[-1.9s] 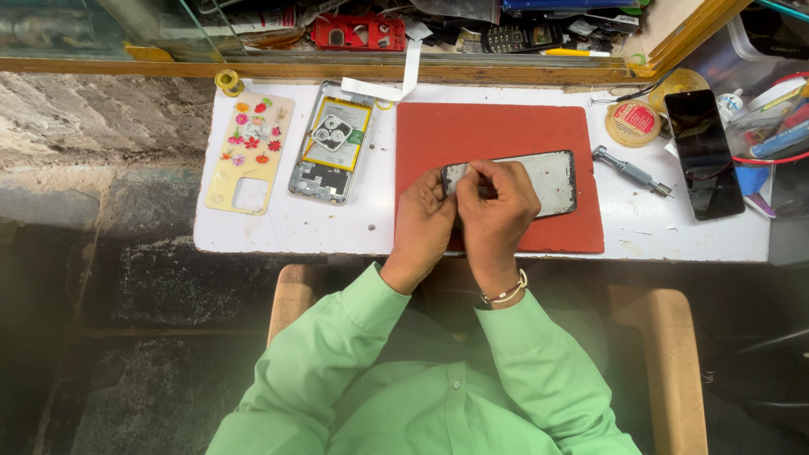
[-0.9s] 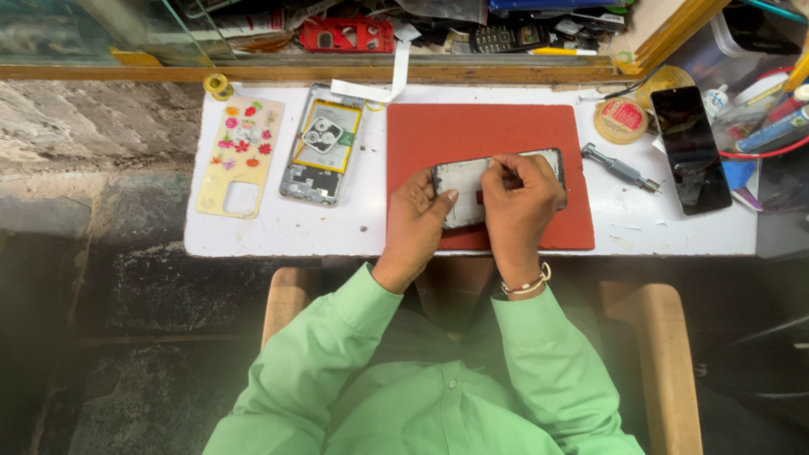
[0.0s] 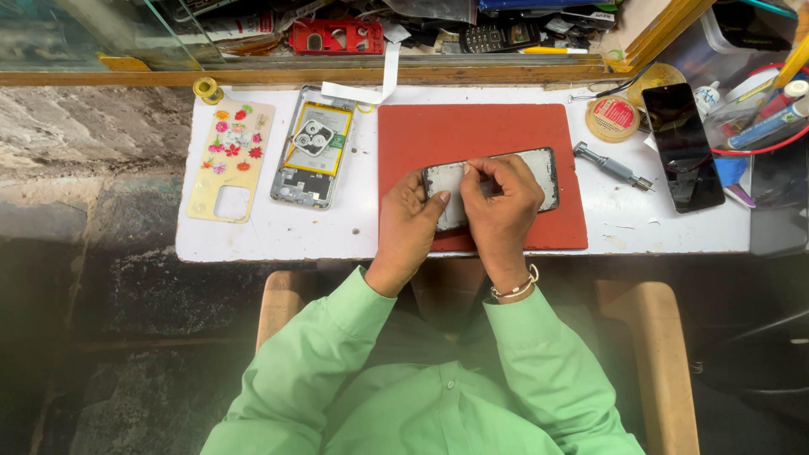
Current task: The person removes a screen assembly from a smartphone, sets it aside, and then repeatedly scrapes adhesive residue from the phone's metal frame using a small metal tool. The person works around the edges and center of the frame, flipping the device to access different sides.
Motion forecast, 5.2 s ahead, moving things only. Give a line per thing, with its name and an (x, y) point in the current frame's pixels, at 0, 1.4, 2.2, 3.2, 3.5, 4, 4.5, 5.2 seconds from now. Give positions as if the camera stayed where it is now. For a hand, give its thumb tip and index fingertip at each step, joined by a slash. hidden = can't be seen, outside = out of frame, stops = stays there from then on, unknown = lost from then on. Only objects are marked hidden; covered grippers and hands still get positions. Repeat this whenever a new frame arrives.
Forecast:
small thin metal scraping tool: (464, 167) (504, 160) (544, 156) (530, 156) (511, 162) (457, 173) (442, 182) (437, 178)
left hand: (447, 195)/(447, 167) (446, 196)/(446, 171) (452, 196)/(445, 171) (454, 200)/(455, 176) (455, 199)/(455, 174) (453, 197)/(455, 173) (445, 190)/(457, 179) (447, 189)/(457, 181)
right hand: (469, 166)/(474, 164) (509, 158)/(511, 155) (546, 161)/(552, 159) (527, 162)/(530, 159) (512, 166)/(515, 164) (460, 174)/(465, 172) (448, 182)/(451, 179) (441, 178)/(448, 175)

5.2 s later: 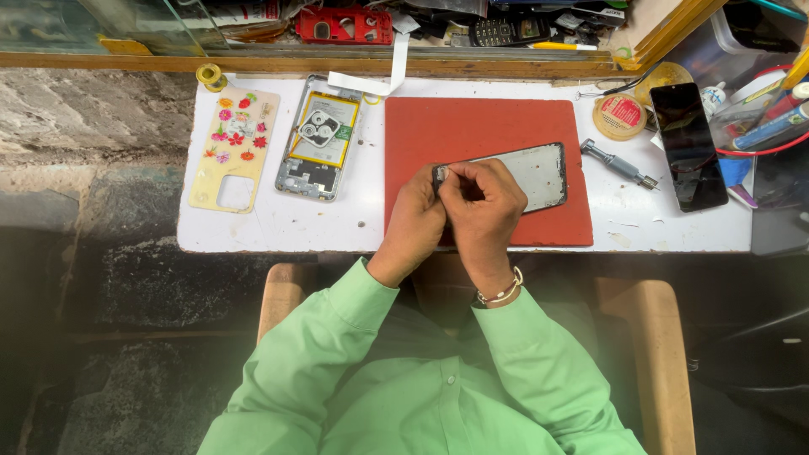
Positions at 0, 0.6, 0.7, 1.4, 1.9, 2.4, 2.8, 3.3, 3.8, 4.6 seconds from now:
small thin metal scraping tool: (444, 172) (454, 171) (452, 173) (457, 169) (525, 140) hidden hidden hidden hidden (487, 175)
left hand: (453, 184)/(463, 176) (452, 193)/(460, 177) (452, 193)/(461, 180) (448, 193)/(458, 178) (460, 192)/(457, 167) (435, 172)/(428, 161) (421, 169)/(425, 166) (436, 167)/(435, 160) (424, 131)/(415, 125) (450, 191)/(453, 163)
right hand: (448, 173)/(455, 170) (459, 172)/(464, 171) (455, 174)/(462, 172) (458, 172)/(465, 171) (533, 140)/(542, 147) (529, 141)/(537, 141) (526, 142)/(536, 142) (524, 144)/(533, 142) (524, 143)/(533, 143) (490, 177)/(495, 172)

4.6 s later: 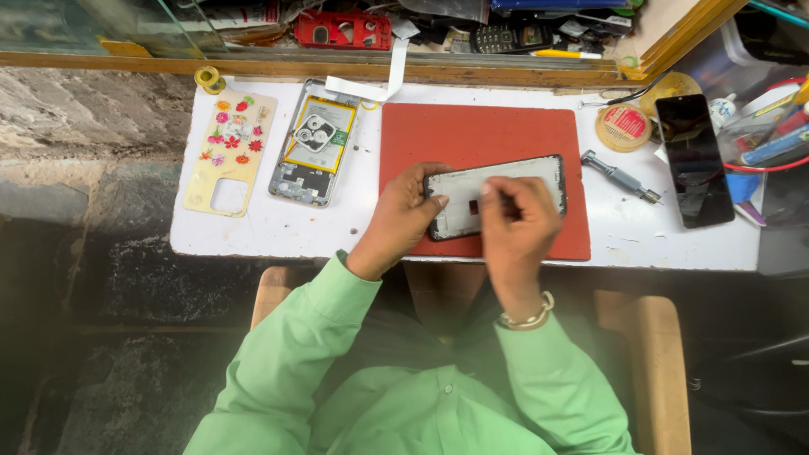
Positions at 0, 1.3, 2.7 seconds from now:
small thin metal scraping tool: (484, 185) (499, 171) (481, 177)
right hand: (487, 186)/(492, 181) (504, 174)/(505, 172) (485, 178)/(487, 177)

